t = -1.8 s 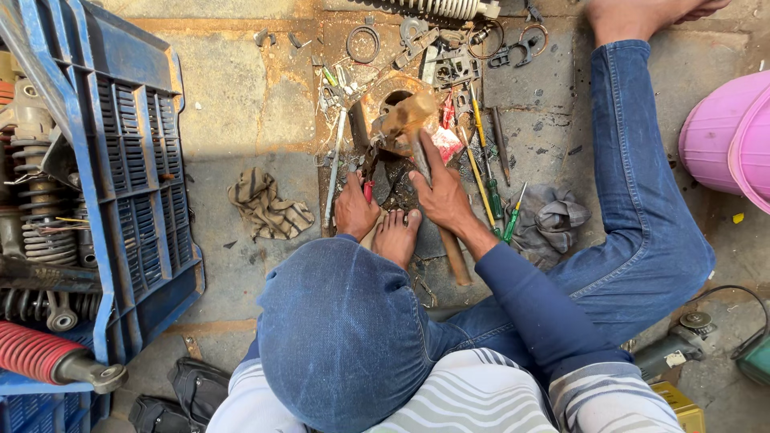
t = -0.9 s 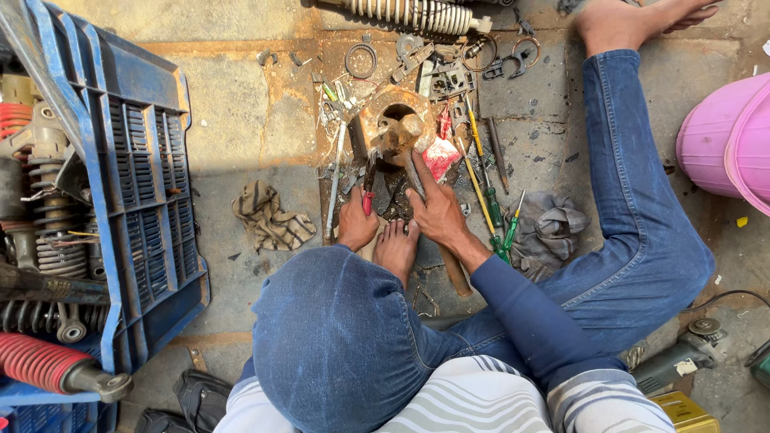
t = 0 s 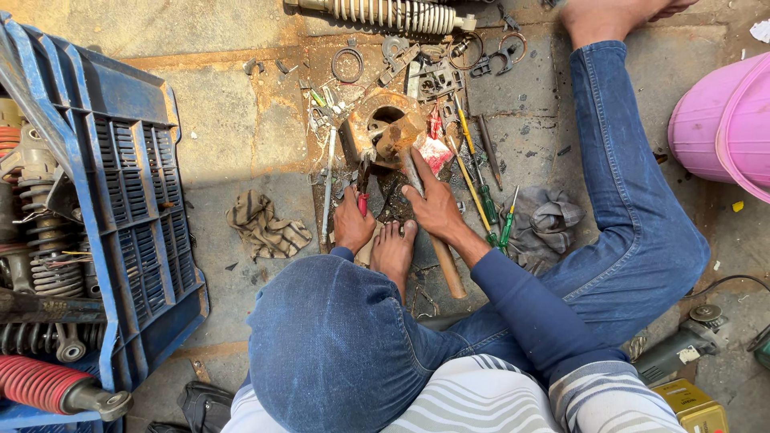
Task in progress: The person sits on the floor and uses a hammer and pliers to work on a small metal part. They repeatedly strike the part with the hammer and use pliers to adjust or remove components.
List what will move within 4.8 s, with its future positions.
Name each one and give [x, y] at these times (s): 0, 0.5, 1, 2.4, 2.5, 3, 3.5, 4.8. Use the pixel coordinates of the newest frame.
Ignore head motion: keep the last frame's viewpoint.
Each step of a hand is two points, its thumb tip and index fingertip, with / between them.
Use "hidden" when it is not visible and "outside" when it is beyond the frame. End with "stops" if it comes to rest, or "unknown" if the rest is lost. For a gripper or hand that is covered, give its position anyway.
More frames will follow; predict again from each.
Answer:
wooden-handled hammer: [416, 183] [417, 188] [432, 196] [399, 174] [405, 176] [408, 175] [411, 170] [423, 194]
red-handled pliers: [361, 192] [360, 194] [337, 198] [339, 182] [340, 184] [340, 180] [342, 181] [334, 183]
small silver metal part: [369, 155] [367, 155] [352, 162] [360, 151] [361, 153] [361, 147] [362, 148] [357, 153]
left hand: [366, 207]/[354, 187] [363, 206]/[354, 191] [336, 222]/[319, 199] [331, 203]/[322, 183] [332, 204]/[319, 186] [331, 200]/[321, 185] [335, 198]/[321, 184] [325, 203]/[316, 188]
right hand: [404, 189]/[416, 143] [405, 191]/[419, 149] [419, 194]/[437, 151] [393, 191]/[388, 149] [398, 194]/[401, 153] [403, 190]/[403, 151] [404, 181]/[403, 145] [418, 193]/[421, 162]

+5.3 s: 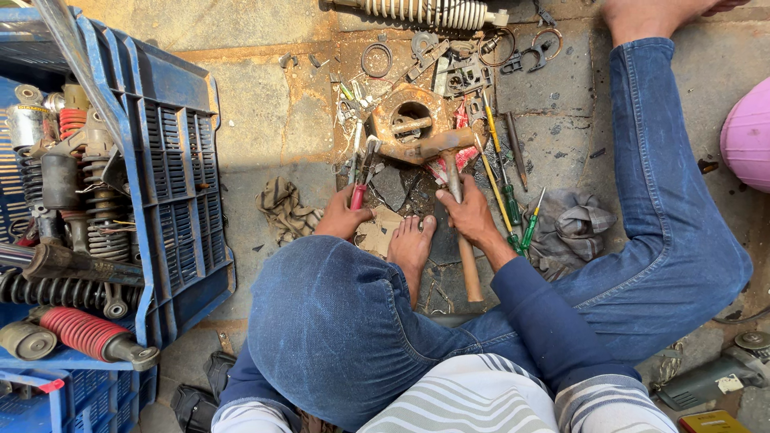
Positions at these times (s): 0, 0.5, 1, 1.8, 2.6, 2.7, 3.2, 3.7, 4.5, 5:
wooden-handled hammer: [456, 192] [472, 187] [522, 183] stops
red-handled pliers: [360, 180] [365, 179] [364, 170] [361, 162] [359, 161] [359, 161] [364, 165] [369, 169] [376, 171] [367, 229]
rusty steel chisel: [453, 251] [453, 251] [453, 251] [453, 251] [453, 251] [469, 235] [437, 175] [397, 106] [372, 112] [367, 111]
small silver metal part: [373, 142] [377, 131] [376, 132] [373, 127] [370, 124] [370, 124] [376, 127] [381, 132] stops
left hand: [372, 214]/[364, 196] [379, 208]/[382, 195] [365, 191]/[348, 178] [364, 182]/[346, 171] [358, 184]/[339, 166] [358, 183]/[340, 166] [366, 186]/[347, 167] [374, 193]/[353, 175] [392, 200]/[364, 183] [373, 231]/[348, 239]
right hand: [438, 193]/[449, 180] [459, 186]/[472, 180] [510, 179]/[527, 176] [510, 186]/[533, 178] [470, 222]/[477, 217] [452, 239]/[469, 233] [441, 194]/[446, 193] [401, 134]/[411, 123] [391, 130]/[403, 129] [393, 130]/[408, 130]

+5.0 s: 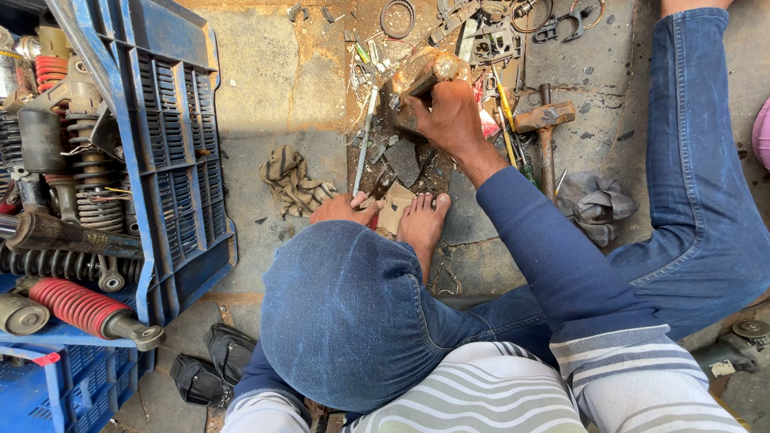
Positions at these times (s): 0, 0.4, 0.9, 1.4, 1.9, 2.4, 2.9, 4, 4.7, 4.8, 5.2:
red-handled pliers: [374, 204] [343, 217] stops
rusty steel chisel: [423, 81] [418, 76] [408, 93] [386, 89] [397, 86] [388, 98] [381, 106] [392, 135] [389, 131] [389, 127] [388, 112]
left hand: [378, 205]/[350, 213] [375, 165]/[346, 136] [437, 81]/[444, 80] [415, 67]/[410, 80] [428, 67]/[410, 84] [421, 81]/[405, 94] [411, 90]/[400, 104] [427, 121]/[408, 126] [423, 117]/[398, 123] [421, 113]/[399, 120] [422, 97]/[400, 109]
right hand: [407, 99]/[423, 100] [405, 96]/[428, 95] [417, 112]/[423, 85] [501, 149]/[520, 131] [381, 117]/[405, 95] [391, 109]/[398, 90] [381, 120]/[388, 94] [380, 126]/[393, 97] [380, 115]/[396, 107] [382, 111]/[394, 104] [386, 110]/[394, 101]

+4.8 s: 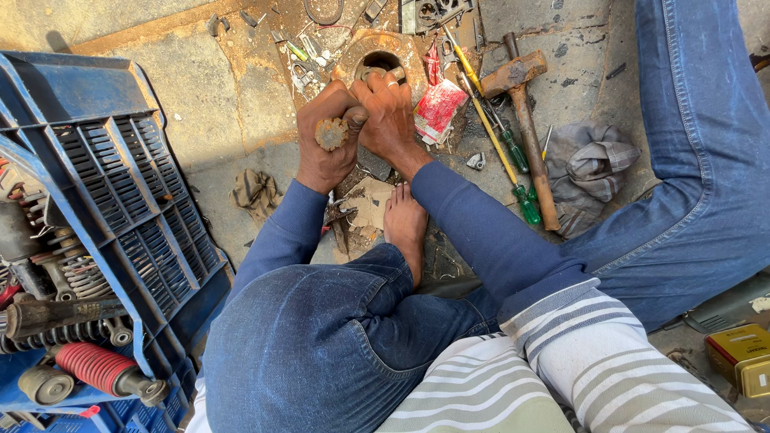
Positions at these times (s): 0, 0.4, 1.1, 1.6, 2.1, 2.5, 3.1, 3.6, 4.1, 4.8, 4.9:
wooden-handled hammer: [528, 132] [528, 132] [526, 117] [496, 135] [485, 154] [567, 102] [492, 168] [547, 133] stops
rusty steel chisel: [338, 132] [333, 118] [329, 97] [352, 83] [397, 51] [397, 53] [337, 130] [259, 148] [252, 120] [285, 156] [284, 158]
small silver metal part: hidden hidden hidden hidden hidden hidden [259, 105] [259, 105] [263, 105] [299, 115] [298, 117]
left hand: [371, 107]/[354, 116] [366, 91]/[352, 105] [351, 64]/[344, 90] [373, 50]/[368, 75] [415, 32]/[410, 50] [413, 34]/[408, 56] [356, 108]/[355, 107] [259, 124]/[244, 121] [271, 102]/[262, 92] [297, 114]/[298, 110] [298, 116]/[299, 111]
right hand: [344, 102]/[354, 91] [348, 100]/[354, 88] [516, 127]/[536, 115] [505, 156]/[524, 99] [508, 139]/[569, 99] [575, 161]/[690, 8] [518, 174]/[521, 123] [544, 128]/[548, 129] [542, 130]/[547, 130] [536, 128]/[540, 129] [536, 129]/[540, 128]

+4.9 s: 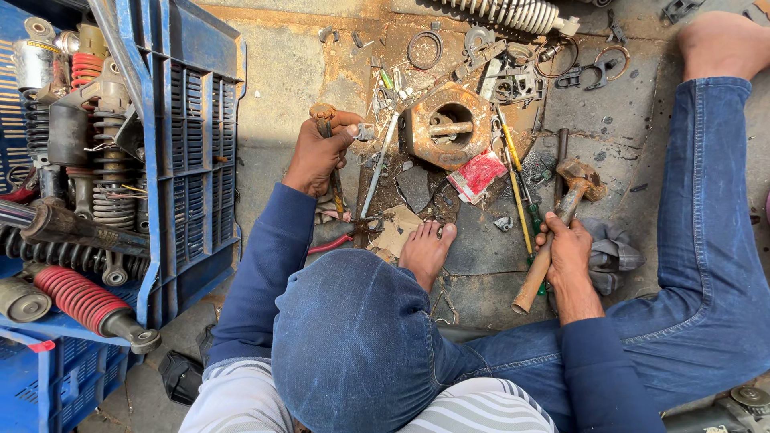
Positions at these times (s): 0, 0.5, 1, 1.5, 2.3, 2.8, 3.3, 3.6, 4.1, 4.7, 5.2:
wooden-handled hammer: [562, 220] [560, 219] [559, 220] [559, 221] [560, 220] [559, 220] [556, 220] [554, 219] [554, 220] [540, 219] [537, 218]
rusty steel chisel: [330, 162] [380, 137] [387, 142] [390, 141] [390, 140] [380, 135] [357, 127] [371, 123] [379, 121] [382, 143] [388, 161]
small silver metal part: [363, 131] [405, 134] [412, 135] [412, 135] [411, 137] [409, 135] [409, 135] [408, 135] [408, 135] [408, 135] [416, 154]
left hand: [358, 131]/[359, 127] [397, 128]/[393, 131] [409, 132]/[406, 127] [408, 132]/[407, 125] [406, 132]/[397, 137] [397, 126]/[391, 135] [351, 85]/[349, 104] [386, 101]/[366, 123] [402, 104]/[378, 121] [401, 140]/[405, 113] [408, 165]/[410, 144]
right hand: [549, 214]/[552, 215] [546, 215]/[550, 216] [545, 215]/[549, 216] [545, 216]/[550, 217] [544, 216]/[551, 218] [544, 215]/[550, 218] [542, 216]/[548, 217] [540, 215]/[546, 218] [540, 216]/[547, 217] [519, 232]/[542, 233] [426, 186]/[433, 163]

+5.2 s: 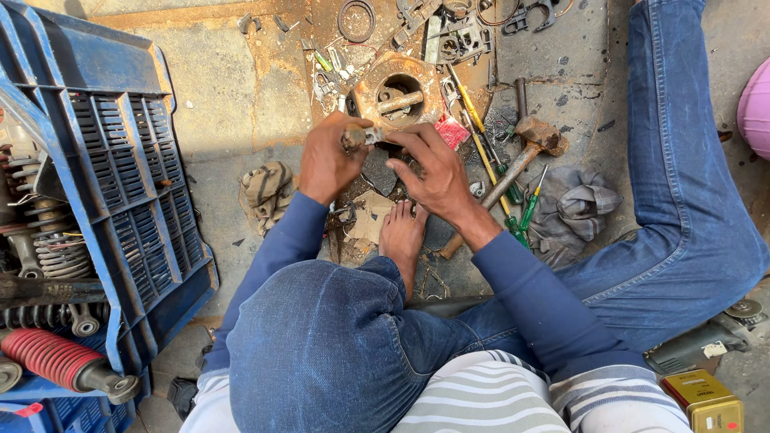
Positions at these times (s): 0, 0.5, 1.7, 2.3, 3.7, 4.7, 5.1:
rusty steel chisel: [348, 148] [353, 168] [344, 117] [328, 110] [333, 129] [307, 139] [328, 122]
small silver metal part: [373, 136] [387, 152] [360, 109] [346, 107] [365, 124] stops
left hand: [369, 147]/[367, 126] [400, 165]/[390, 141] [364, 119]/[355, 101] [340, 114]/[333, 88] [368, 125]/[359, 125] [287, 92]/[308, 96] [316, 90]/[331, 88]
right hand: [390, 167]/[393, 141] [396, 153]/[399, 151] [435, 166]/[445, 134] [404, 169]/[407, 138] [379, 147]/[380, 121] [371, 131]/[371, 114] [371, 132]/[371, 113]

